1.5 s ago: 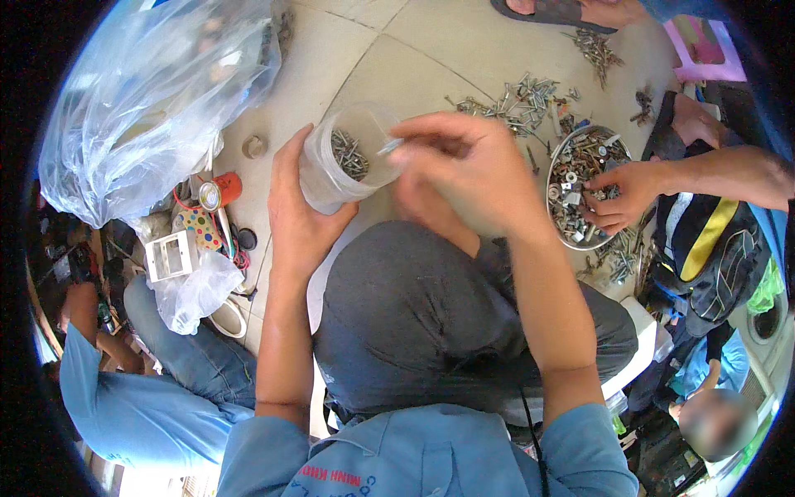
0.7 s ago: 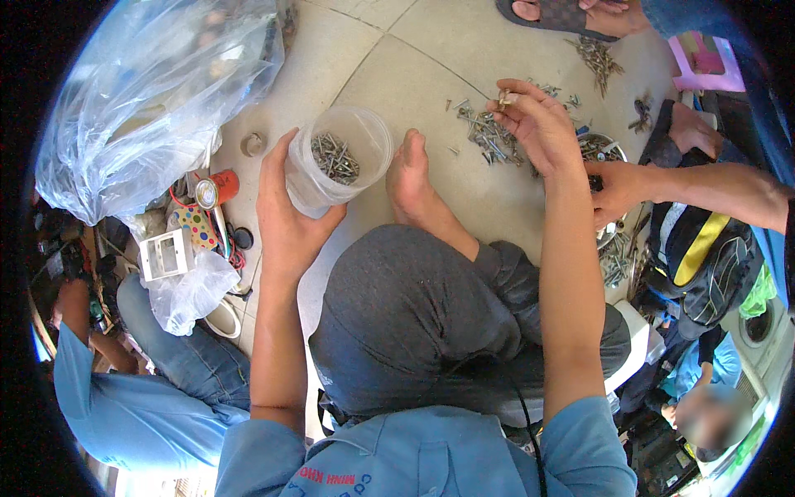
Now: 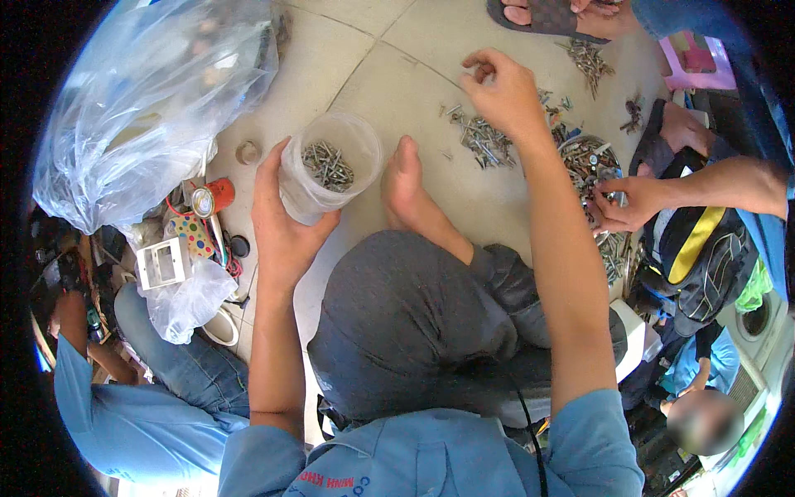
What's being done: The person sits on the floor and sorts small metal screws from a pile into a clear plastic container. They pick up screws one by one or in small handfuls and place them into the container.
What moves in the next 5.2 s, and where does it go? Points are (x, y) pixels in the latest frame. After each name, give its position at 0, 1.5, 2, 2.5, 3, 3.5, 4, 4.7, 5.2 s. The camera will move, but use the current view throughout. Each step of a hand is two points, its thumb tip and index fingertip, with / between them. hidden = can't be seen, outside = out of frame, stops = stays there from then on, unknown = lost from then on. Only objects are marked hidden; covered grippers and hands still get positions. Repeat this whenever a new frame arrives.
clear plastic container: (328, 166) (346, 153) (332, 157) (323, 160) (322, 159) (323, 159) (323, 158) (325, 158) (322, 170)
left hand: (328, 205)/(285, 141) (342, 192)/(301, 123) (333, 195)/(289, 131) (326, 198)/(279, 138) (327, 197)/(281, 137) (326, 198)/(280, 136) (325, 196)/(282, 135) (326, 196)/(282, 134) (335, 213)/(274, 160)
right hand: (460, 76)/(471, 65) (412, 92)/(405, 89) (462, 105)/(454, 95) (501, 88)/(488, 77) (467, 107)/(471, 102) (480, 128)/(477, 118) (485, 131)/(482, 119) (484, 123)/(490, 115) (450, 169)/(449, 148)

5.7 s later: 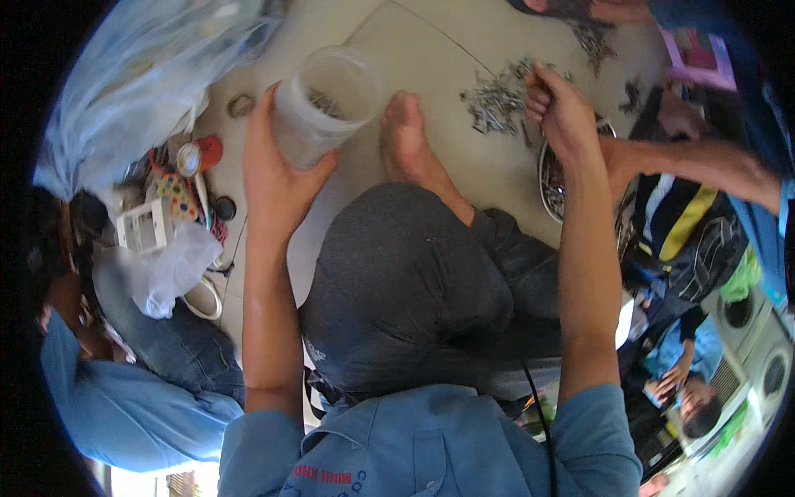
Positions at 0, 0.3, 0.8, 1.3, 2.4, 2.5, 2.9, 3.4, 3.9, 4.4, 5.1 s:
clear plastic container: (325, 106) (349, 101) (363, 89) (342, 92) (356, 83) (356, 82) (356, 85) (360, 83) (395, 83) (338, 111) (329, 110)
small handful of metal screws: hidden hidden (492, 78) (447, 62) hidden hidden hidden hidden hidden hidden hidden
left hand: (331, 146)/(281, 82) (350, 138)/(310, 75) (363, 127)/(322, 60) (351, 130)/(305, 69) (356, 120)/(317, 56) (356, 122)/(317, 58) (358, 121)/(319, 57) (359, 120)/(322, 57) (375, 132)/(340, 61) (344, 158)/(297, 85) (332, 152)/(286, 85)
right hand: (536, 67)/(523, 78) (480, 99)/(481, 87) (484, 85)/(481, 75) (430, 63)/(422, 46) (492, 67)/(492, 64) (505, 61)/(498, 63) (497, 53)/(506, 59) (512, 59)/(497, 67) (460, 73)/(469, 72) (500, 78)/(496, 66) (572, 247)/(574, 237)

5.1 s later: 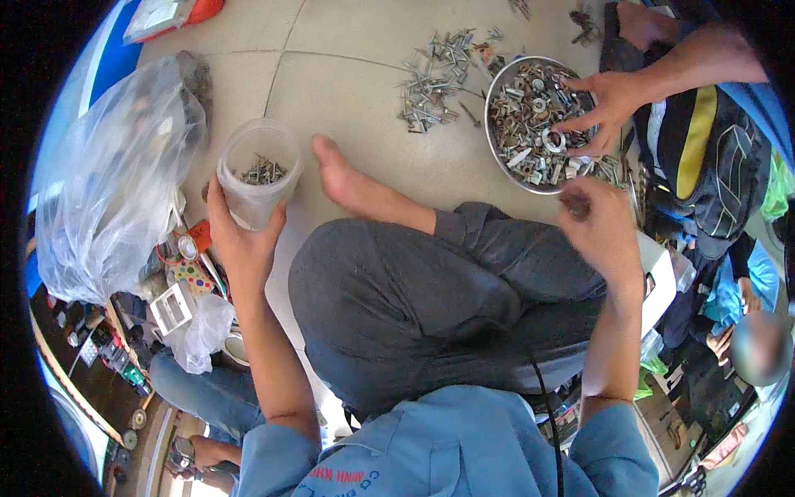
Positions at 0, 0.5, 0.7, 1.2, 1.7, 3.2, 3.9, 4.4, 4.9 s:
right hand: (561, 209)/(562, 196) (431, 49)/(426, 40) (420, 47)/(408, 40) (435, 57)/(444, 54) (459, 13)/(451, 27) (438, 14)/(442, 23) (272, 152)/(271, 130) (434, 39)/(432, 25) (396, 153)/(380, 147)

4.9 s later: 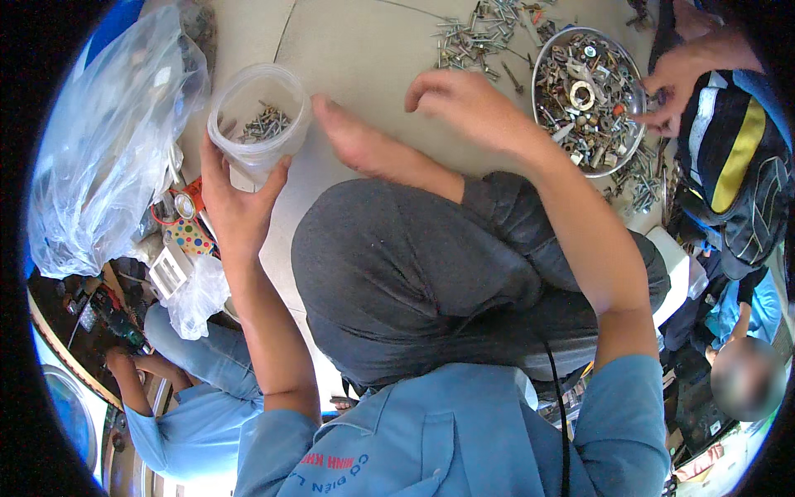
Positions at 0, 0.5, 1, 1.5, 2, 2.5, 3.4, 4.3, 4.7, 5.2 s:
clear plastic container: (258, 122) (256, 126) (260, 121) (270, 127) (271, 129) (270, 129) (275, 132) (242, 379) (185, 213) (256, 130)
small metal screw: hidden hidden hidden (377, 64) (450, 10) hidden hidden hidden hidden hidden
left hand: (286, 157)/(223, 116) (282, 159)/(219, 120) (282, 157)/(222, 119) (293, 162)/(228, 116) (285, 165)/(222, 120) (282, 168)/(223, 120) (300, 166)/(229, 130) (320, 384)/(184, 382) (239, 238)/(147, 214) (282, 163)/(211, 127)
right hand: (430, 108)/(412, 99) (433, 105)/(423, 98) (604, 119)/(604, 116) outside/(350, 27) outside (496, 16)/(492, 7) (317, 109)/(320, 88) (539, 390)/(540, 334) (578, 109)/(575, 80) (432, 24)/(428, 7)

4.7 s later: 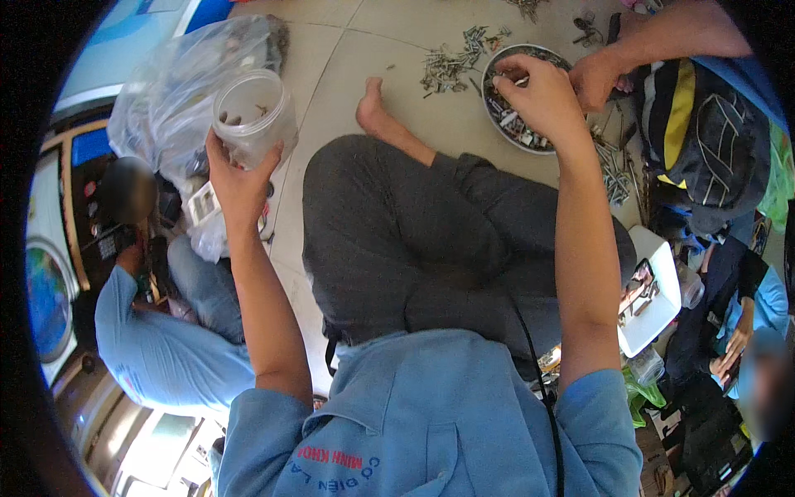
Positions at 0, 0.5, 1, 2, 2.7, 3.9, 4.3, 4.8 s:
clear plastic container: (253, 119) (304, 102) (306, 97) (311, 96) (310, 96) (314, 95) stops
small metal screw: hidden (418, 45) (417, 74) hidden hidden hidden hidden hidden
left hand: (279, 142)/(228, 115) (316, 125)/(277, 94) (317, 122)/(280, 88) (326, 118)/(279, 87) (325, 118)/(279, 88) (325, 118)/(284, 85) stops
right hand: (497, 79)/(499, 66) (420, 50)/(420, 41) (423, 82)/(424, 71) (455, 32)/(449, 24) (463, 14)/(457, 24) (335, 63)/(342, 54) (442, 58)/(450, 49) (403, 38)/(403, 37)

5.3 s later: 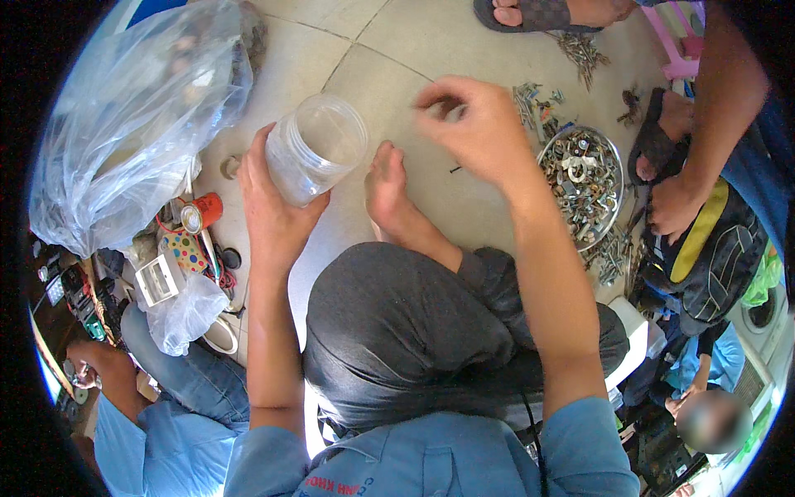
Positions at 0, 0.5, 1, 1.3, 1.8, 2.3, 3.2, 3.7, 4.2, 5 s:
right hand: (432, 115)/(429, 100) (467, 126)/(475, 113) (390, 139)/(393, 113) (477, 119)/(483, 110) (502, 103)/(499, 95) (493, 104)/(495, 88) (488, 128)/(491, 118) (398, 130)/(396, 103) (474, 141)/(469, 130) (476, 153)/(476, 137)

